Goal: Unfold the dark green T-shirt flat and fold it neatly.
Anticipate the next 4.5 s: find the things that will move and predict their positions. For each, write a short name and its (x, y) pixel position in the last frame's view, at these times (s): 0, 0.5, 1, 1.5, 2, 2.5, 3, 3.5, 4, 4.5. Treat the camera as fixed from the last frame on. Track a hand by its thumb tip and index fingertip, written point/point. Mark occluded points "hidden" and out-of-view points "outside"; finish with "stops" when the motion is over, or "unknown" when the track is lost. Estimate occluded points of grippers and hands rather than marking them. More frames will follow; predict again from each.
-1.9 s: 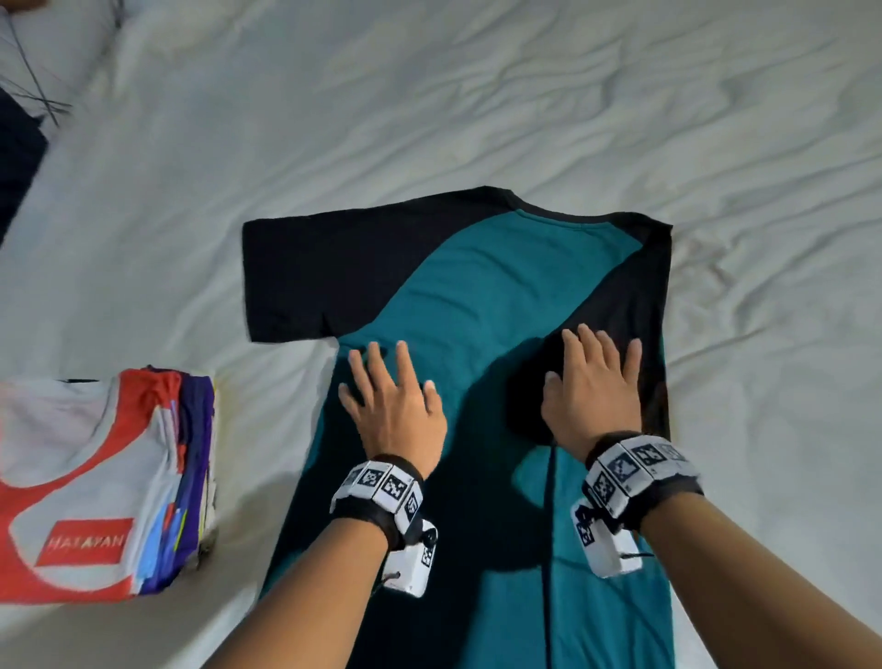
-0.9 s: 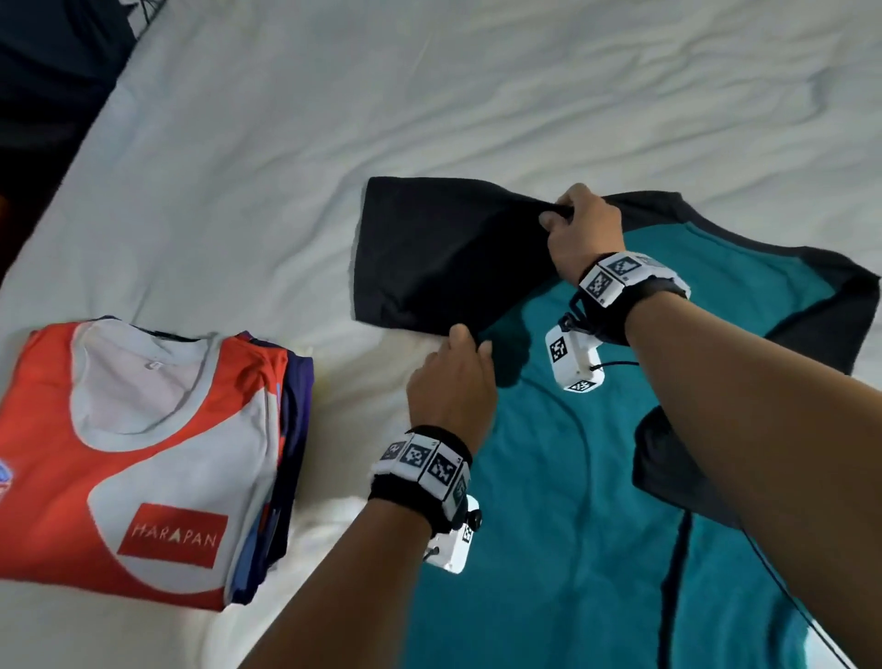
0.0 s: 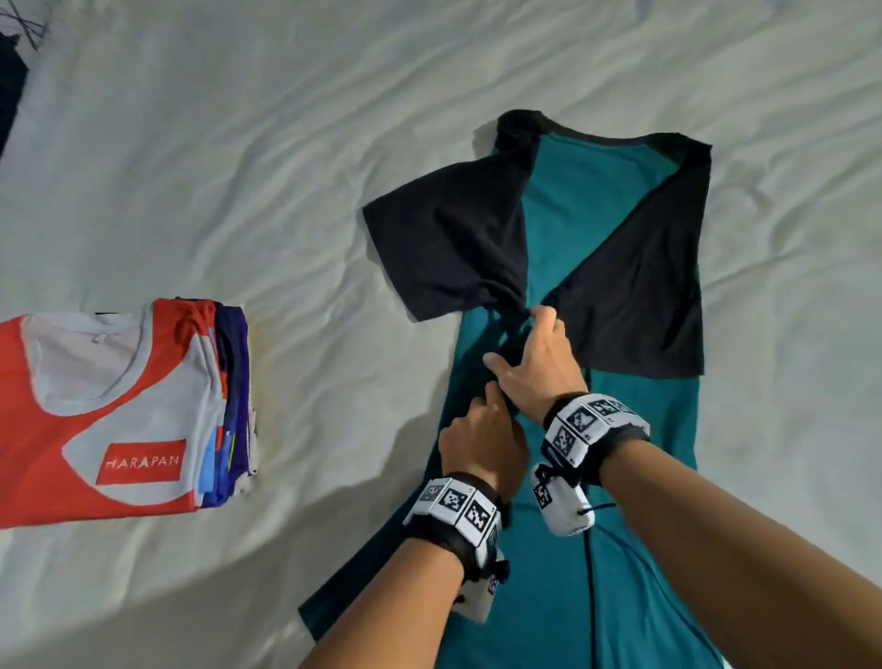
dark green T-shirt with black sleeves: (579, 386) (577, 400) (576, 394) (582, 406) (576, 386) (577, 355) (583, 361) (574, 370) (577, 354) (573, 347)
left hand: (518, 412)/(501, 384) (462, 593)/(464, 571) (505, 545)/(487, 472) (501, 512)/(482, 474) (408, 232)/(401, 206) (422, 192)/(413, 187) (516, 254)/(513, 251) (477, 293)/(469, 293) (498, 193)/(488, 209) (522, 132)/(508, 143)
right hand: (490, 355)/(527, 318) (540, 406)/(548, 368) (538, 387)/(553, 365) (497, 405)/(520, 360) (430, 333)/(431, 296) (469, 271)/(473, 270) (651, 306)/(639, 274) (601, 377)/(592, 362) (540, 300)/(583, 263) (539, 305)/(581, 269)

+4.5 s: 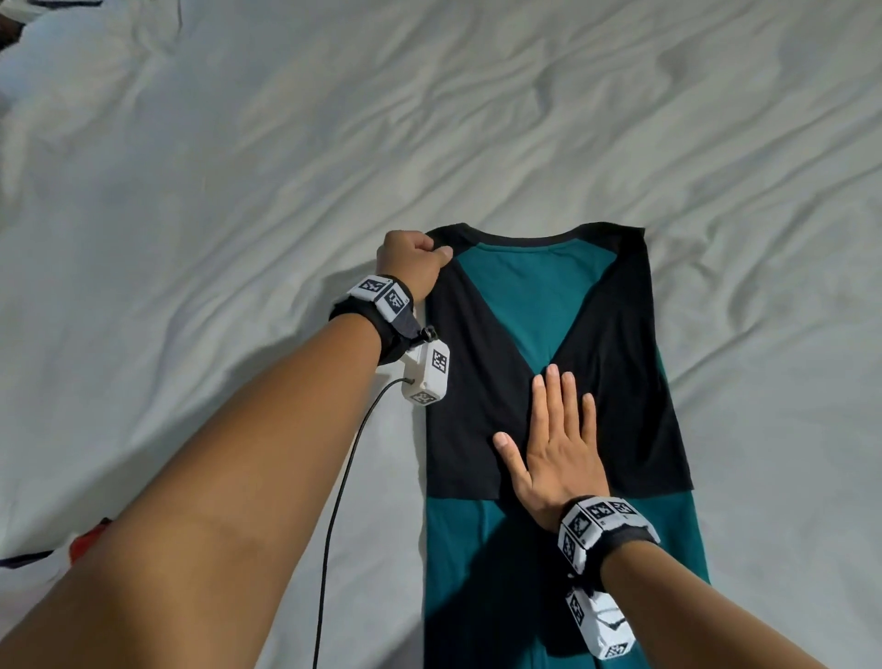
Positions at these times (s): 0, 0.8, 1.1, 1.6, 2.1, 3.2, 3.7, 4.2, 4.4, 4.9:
dark green T-shirt with black sleeves: (551, 469) (552, 464) (552, 466) (553, 491) (567, 549) (573, 573) (581, 526) (553, 426) stops
left hand: (448, 249)/(437, 263) (469, 351)/(489, 307) (456, 302)/(460, 255) (483, 407)/(466, 350) (491, 586)/(477, 524) outside (487, 596)/(504, 579) (448, 391)/(460, 376) (437, 383)/(430, 374) (432, 378)/(430, 376)
right hand: (503, 432)/(540, 380) (507, 430)/(540, 382) (506, 429)/(540, 382) (508, 425)/(541, 378) (607, 586)/(625, 522) outside (722, 598)/(676, 561) (614, 416)/(625, 365) (646, 398)/(639, 363) (658, 387)/(667, 350)

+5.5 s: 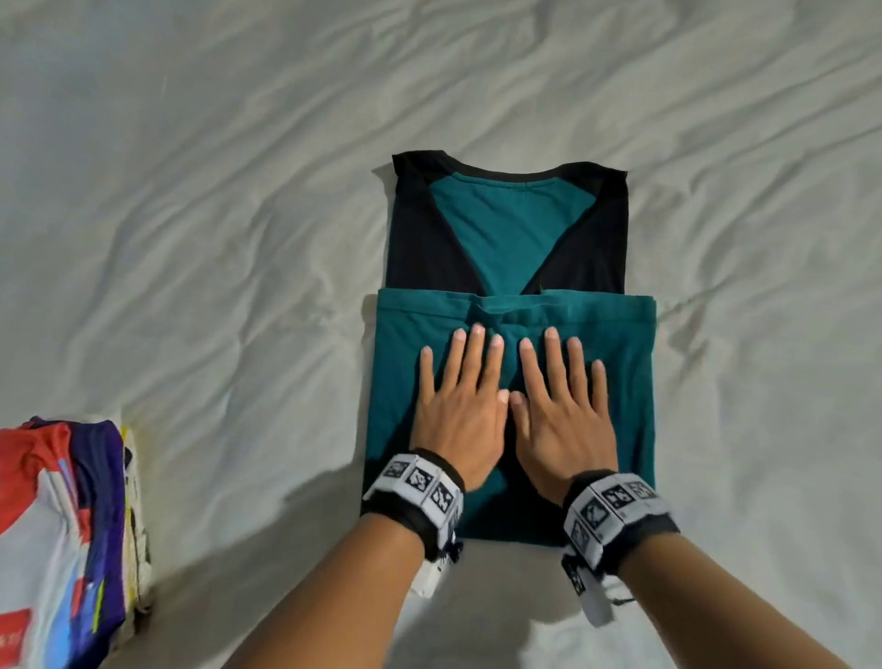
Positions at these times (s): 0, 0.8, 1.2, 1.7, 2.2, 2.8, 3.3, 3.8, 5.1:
dark green T-shirt with black sleeves: (510, 359) (510, 359) (510, 359) (510, 359) (511, 368) (491, 490) (488, 389) (490, 387) (486, 393)
left hand: (505, 394)/(496, 340) (462, 465)/(444, 412) (394, 464)/(373, 416) (432, 562)/(415, 491) (398, 520)/(416, 524) (355, 499)/(350, 501) (366, 298)/(367, 287) (462, 372)/(448, 315) (359, 455)/(351, 467)
right hand: (519, 394)/(529, 346) (520, 474)/(538, 420) (571, 481)/(589, 429) (556, 557)/(591, 476) (604, 532)/(602, 504) (627, 520)/(613, 491) (604, 311)/(598, 298) (491, 383)/(503, 328) (629, 451)/(631, 455)

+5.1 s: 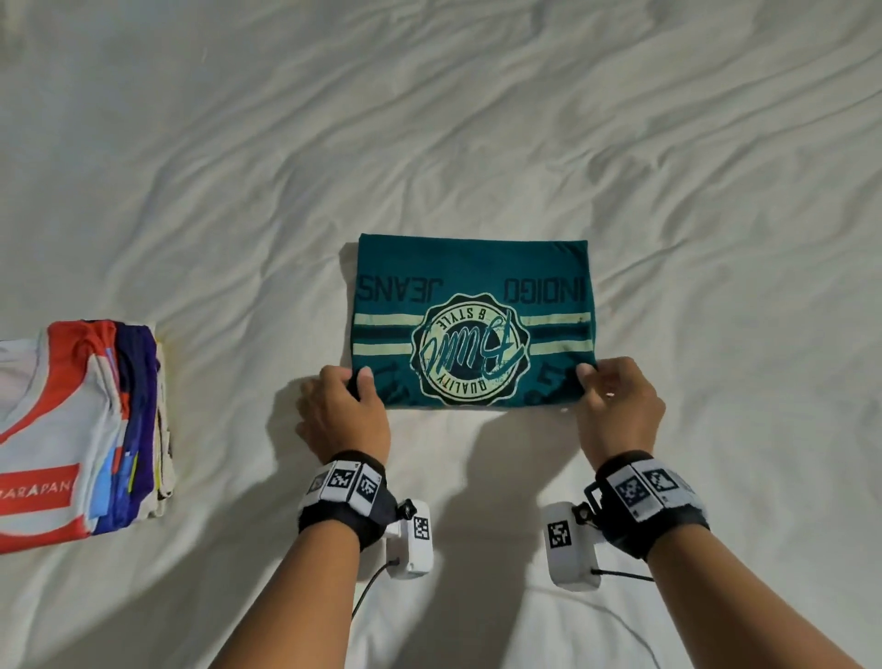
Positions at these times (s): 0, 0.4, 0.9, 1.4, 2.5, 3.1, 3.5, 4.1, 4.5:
dark green T-shirt with black sleeves: (474, 323) (472, 323) (476, 323) (475, 323) (656, 243) (438, 406) (445, 403) stops
left hand: (362, 373)/(354, 384) (365, 369)/(353, 358) (430, 356)/(410, 309) (512, 326)/(494, 334) (578, 187)/(581, 195) (294, 426)/(285, 419) (338, 444)/(330, 453) (328, 437)/(327, 449) (330, 438)/(329, 448)
right hand: (593, 371)/(594, 375) (597, 375)/(620, 350) (499, 364)/(521, 319) (583, 362)/(600, 355) (587, 295)/(603, 245) (333, 477)/(343, 447) (418, 475)/(444, 425) stops

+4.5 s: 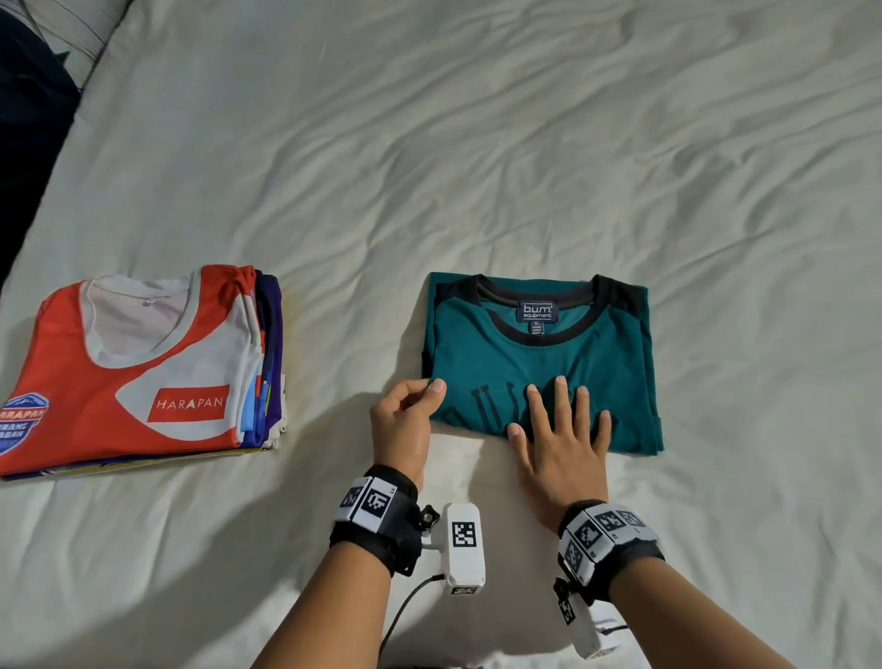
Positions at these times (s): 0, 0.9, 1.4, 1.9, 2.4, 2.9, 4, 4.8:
dark green T-shirt with black sleeves: (542, 363) (541, 362) (534, 362) (543, 355) (538, 361) (538, 361) (435, 352) (115, 357)
left hand: (440, 385)/(439, 393) (416, 372)/(425, 366) (450, 296)/(438, 303) (442, 277)/(442, 287) (526, 357)/(496, 310) (469, 326)/(430, 287) (313, 311)/(315, 275) (4, 391)/outside
right hand: (517, 424)/(532, 388) (526, 411)/(532, 388) (619, 323)/(642, 308) (647, 305)/(653, 305) (537, 373)/(566, 340) (592, 365)/(628, 331) (553, 370)/(561, 303) (214, 381)/(244, 319)

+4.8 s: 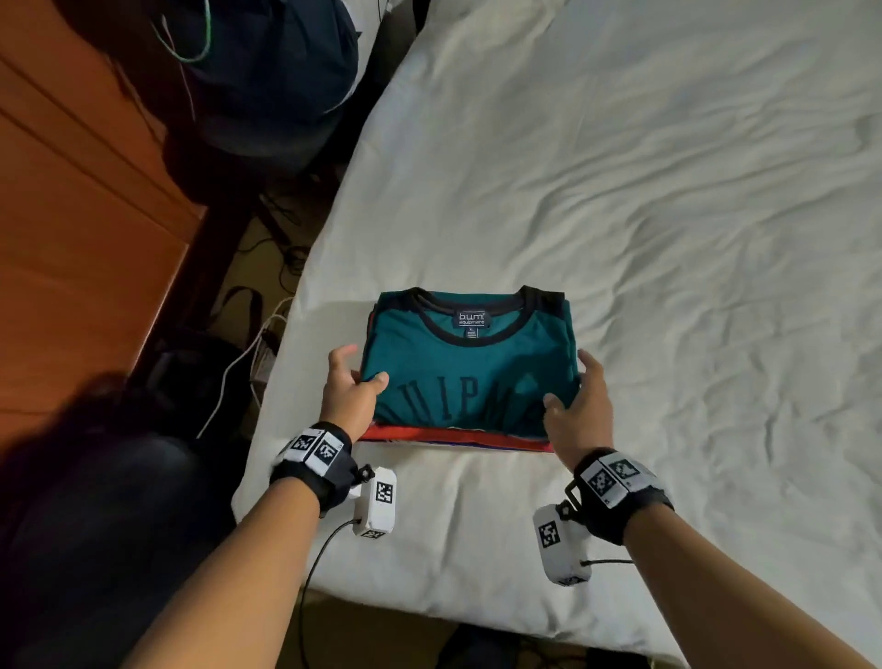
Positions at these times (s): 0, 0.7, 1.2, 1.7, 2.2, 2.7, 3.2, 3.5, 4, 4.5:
left hand: (381, 375)/(357, 346) (393, 364)/(356, 352) (362, 356)/(361, 365) (443, 388)/(426, 341) (398, 378)/(372, 341) (409, 345)/(380, 302) (391, 378)/(366, 372) (388, 377)/(370, 372) (414, 378)/(377, 340) (412, 365)/(390, 324)
right hand: (554, 399)/(580, 354) (496, 385)/(527, 362) (564, 398)/(555, 381) (458, 385)/(500, 346) (499, 396)/(549, 363) (521, 356)/(551, 329) (557, 416)/(565, 426) (568, 419)/(571, 418) (485, 392)/(510, 353) (504, 373)/(540, 333)

